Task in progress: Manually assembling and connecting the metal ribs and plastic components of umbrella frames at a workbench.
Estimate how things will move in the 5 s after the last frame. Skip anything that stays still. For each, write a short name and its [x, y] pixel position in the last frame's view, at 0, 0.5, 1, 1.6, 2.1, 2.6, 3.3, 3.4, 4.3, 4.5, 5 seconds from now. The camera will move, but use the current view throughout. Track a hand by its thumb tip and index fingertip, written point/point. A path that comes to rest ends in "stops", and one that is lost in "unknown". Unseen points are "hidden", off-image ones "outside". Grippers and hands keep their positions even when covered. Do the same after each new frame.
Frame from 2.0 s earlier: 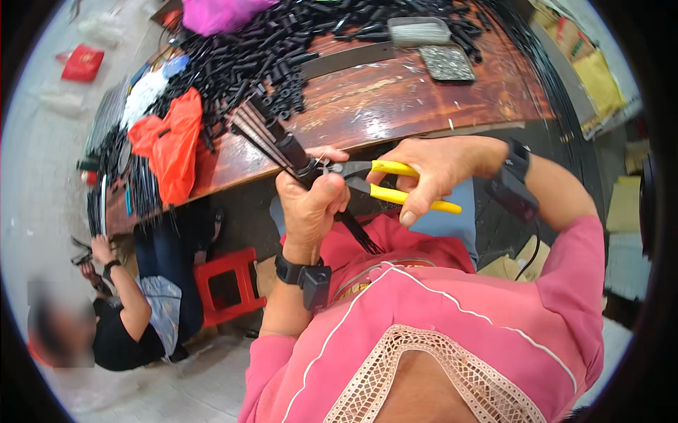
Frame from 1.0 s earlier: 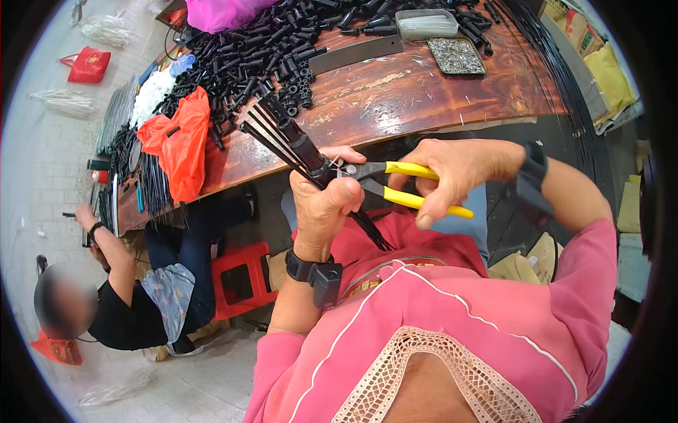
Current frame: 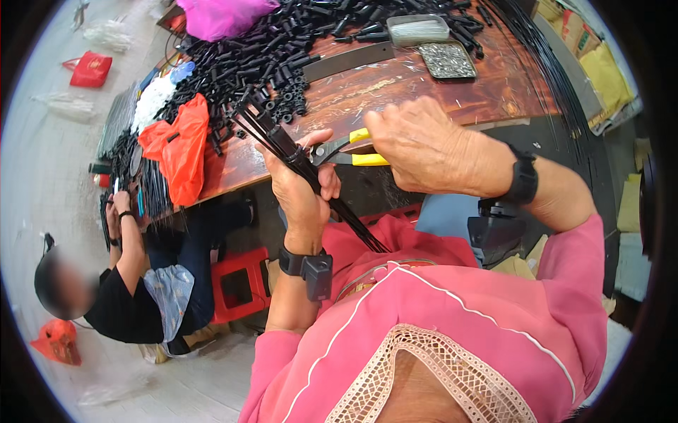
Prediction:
yellow-handled cutting pliers: [362, 148] [353, 150] [346, 146] [347, 147] [355, 144] [392, 173] [376, 154] [377, 159] [393, 179] [386, 175] [370, 160]
left hand: [258, 146]/[329, 133] [250, 154]/[312, 130] [247, 154]/[309, 127] [250, 153]/[312, 130] [249, 156]/[317, 132] [339, 181]/[331, 139] [330, 180]/[334, 150] [331, 180]/[335, 149] [336, 184]/[351, 143] [265, 175]/[349, 139] [255, 155]/[339, 137]
right hand: [399, 153]/[390, 137] [387, 159]/[363, 130] [378, 146]/[354, 107] [376, 150]/[353, 112] [384, 138]/[368, 114] [435, 213]/[406, 197] [410, 178]/[385, 137] [411, 187]/[387, 149] [441, 208]/[433, 190] [431, 218]/[426, 213] [395, 176]/[379, 127]

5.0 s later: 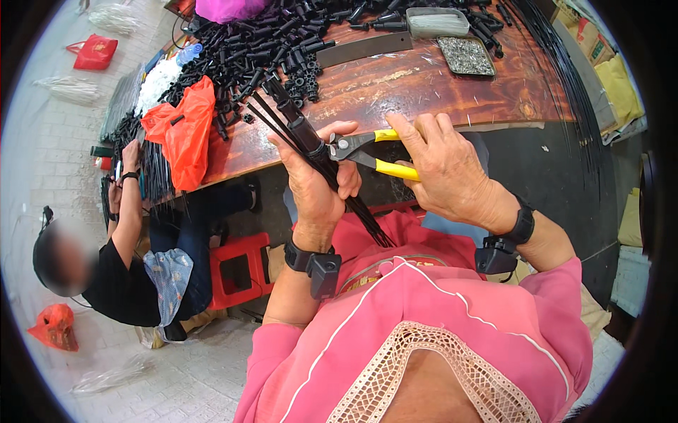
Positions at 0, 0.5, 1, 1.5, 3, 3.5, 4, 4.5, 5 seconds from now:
yellow-handled cutting pliers: [383, 152] [379, 149] [445, 69] [446, 34] [472, 18] [447, 49] [361, 95] [348, 109] [355, 96]
black umbrella rib assembly: [327, 172] [327, 168] [328, 165] [327, 166] [328, 171] [338, 164] [328, 171] [333, 171] [327, 169]
left hand: [263, 140]/[353, 126] [262, 140]/[344, 122] [263, 135]/[338, 115] [270, 135]/[338, 131] [271, 139]/[341, 134] [351, 132]/[349, 124] [342, 141]/[339, 133] [345, 144]/[343, 123] [264, 140]/[331, 112]
right hand: [408, 170]/[395, 119] [398, 156]/[402, 130] [447, 86]/[451, 73] [465, 50]/[461, 43] [458, 34]/[454, 27] [423, 75]/[418, 67] [349, 147]/[347, 130] [352, 148]/[341, 137] [335, 127]/[328, 114]

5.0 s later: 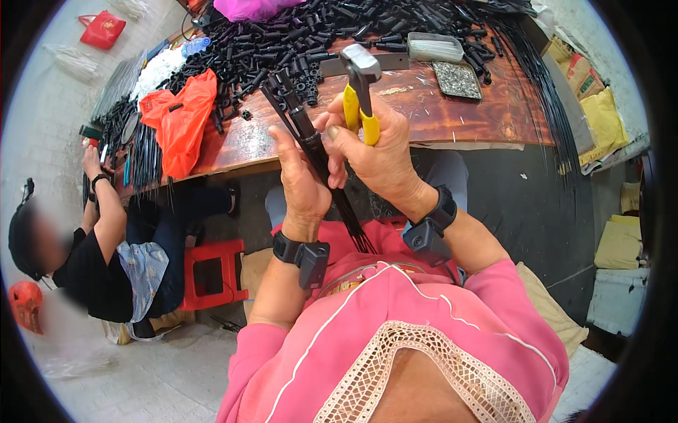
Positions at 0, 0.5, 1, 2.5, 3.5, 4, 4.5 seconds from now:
yellow-handled cutting pliers: [360, 100] [360, 107] [367, 112] [357, 108] [366, 150] [356, 146] [358, 147]
black umbrella rib assembly: [322, 167] [322, 165] [320, 166] [322, 167] [309, 168] stops
left hand: [268, 130]/[331, 115] [271, 129]/[334, 120] [269, 130]/[334, 119] [269, 131]/[329, 120] [259, 136]/[338, 130] [255, 136]/[330, 126] [259, 135]/[333, 126]
right hand: [338, 126]/[333, 113] [332, 135]/[330, 120] [331, 140]/[329, 127] [331, 140]/[328, 126] [390, 166]/[396, 152] [390, 157]/[375, 125] [393, 151]/[389, 135]

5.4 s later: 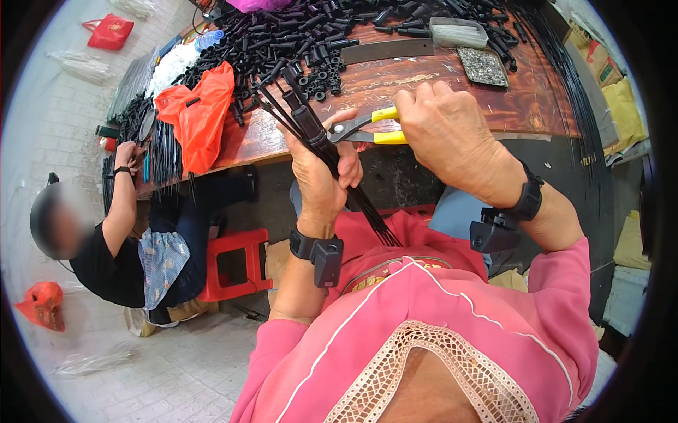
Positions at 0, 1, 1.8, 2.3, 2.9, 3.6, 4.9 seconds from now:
yellow-handled cutting pliers: [381, 126] [437, 88] stops
black umbrella rib assembly: [334, 164] [307, 173] [301, 196] [488, 126] [395, 148] [407, 144] [351, 132]
left hand: [277, 126]/[355, 111] [242, 140]/[306, 112] [114, 193]/[127, 179] [369, 196]/[372, 217] [357, 199]/[361, 199] [351, 199]/[357, 197] [327, 103]/[316, 80]
right hand: [415, 122]/[418, 110] [403, 149]/[409, 148] [378, 238]/[362, 207] [422, 144]/[413, 148] [390, 193]/[395, 194] [396, 186]/[402, 191] [364, 190]/[377, 186]

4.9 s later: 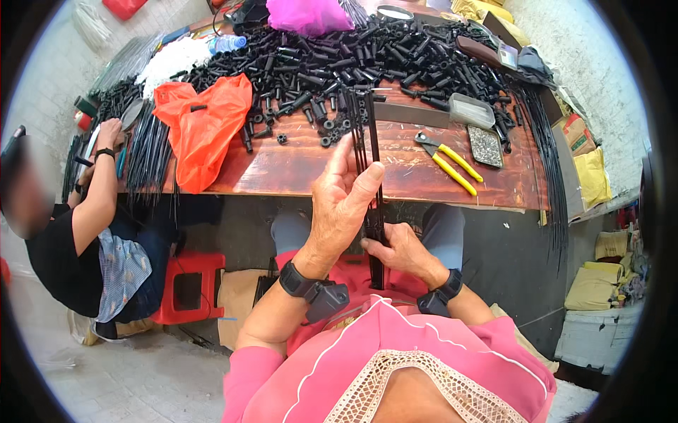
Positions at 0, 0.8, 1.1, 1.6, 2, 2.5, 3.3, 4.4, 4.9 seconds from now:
black umbrella rib assembly: [371, 192] [418, 205] [406, 204] [400, 207] [401, 211] [390, 211] [382, 215] [373, 206] [372, 210]
left hand: [372, 166]/[356, 135] [410, 156]/[413, 138] [397, 96]/[399, 119] [373, 103]/[388, 118] [351, 106]/[393, 129] [339, 101]/[376, 118] [326, 114]/[340, 116] [345, 131]/[342, 118] [337, 128]/[343, 111]
right hand: [365, 246]/[373, 242] [424, 130]/[415, 134] [404, 128]/[396, 131] [416, 123]/[392, 120] [415, 124]/[409, 123] [398, 137]/[391, 130] [365, 148]/[370, 148] [359, 140]/[354, 131] [352, 137]/[344, 138]

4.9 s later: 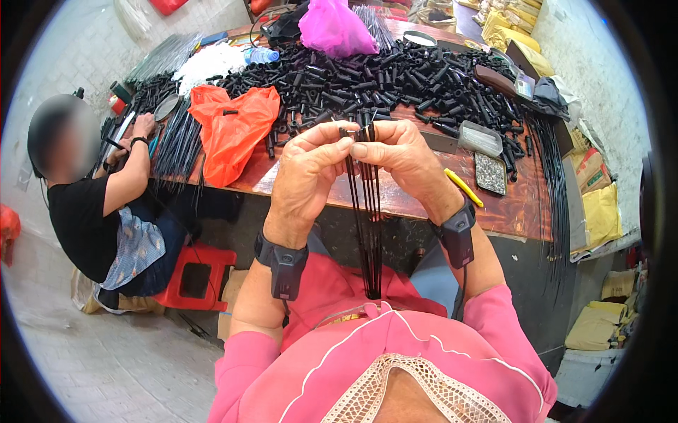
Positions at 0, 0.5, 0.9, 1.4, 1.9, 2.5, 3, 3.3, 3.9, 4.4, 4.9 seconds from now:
black umbrella rib assembly: [367, 211] [372, 212] [376, 209] [397, 199] [405, 199] [406, 205] [404, 211] [384, 215] [378, 211] stops
small black plastic notch ring: hidden hidden hidden [352, 160] [346, 172] [356, 173] [339, 94] [357, 106] [350, 118] stops
left hand: [344, 139]/[350, 126] [332, 130]/[342, 129] [346, 124]/[352, 123] [346, 167]/[344, 158] [348, 174]/[338, 167] [353, 173]/[347, 170] [329, 94]/[334, 87] [343, 92]/[358, 90] [339, 102]/[355, 101] [343, 104]/[351, 102] [338, 106]/[350, 105]
right hand: [355, 148]/[349, 149] [350, 151]/[351, 157] [358, 140]/[361, 152] [400, 121]/[393, 132] [412, 122]/[407, 136] [412, 128]/[404, 140] [402, 138]/[392, 147] [366, 147]/[363, 158] [357, 143]/[357, 154] [350, 144]/[358, 150] [351, 149]/[360, 156]

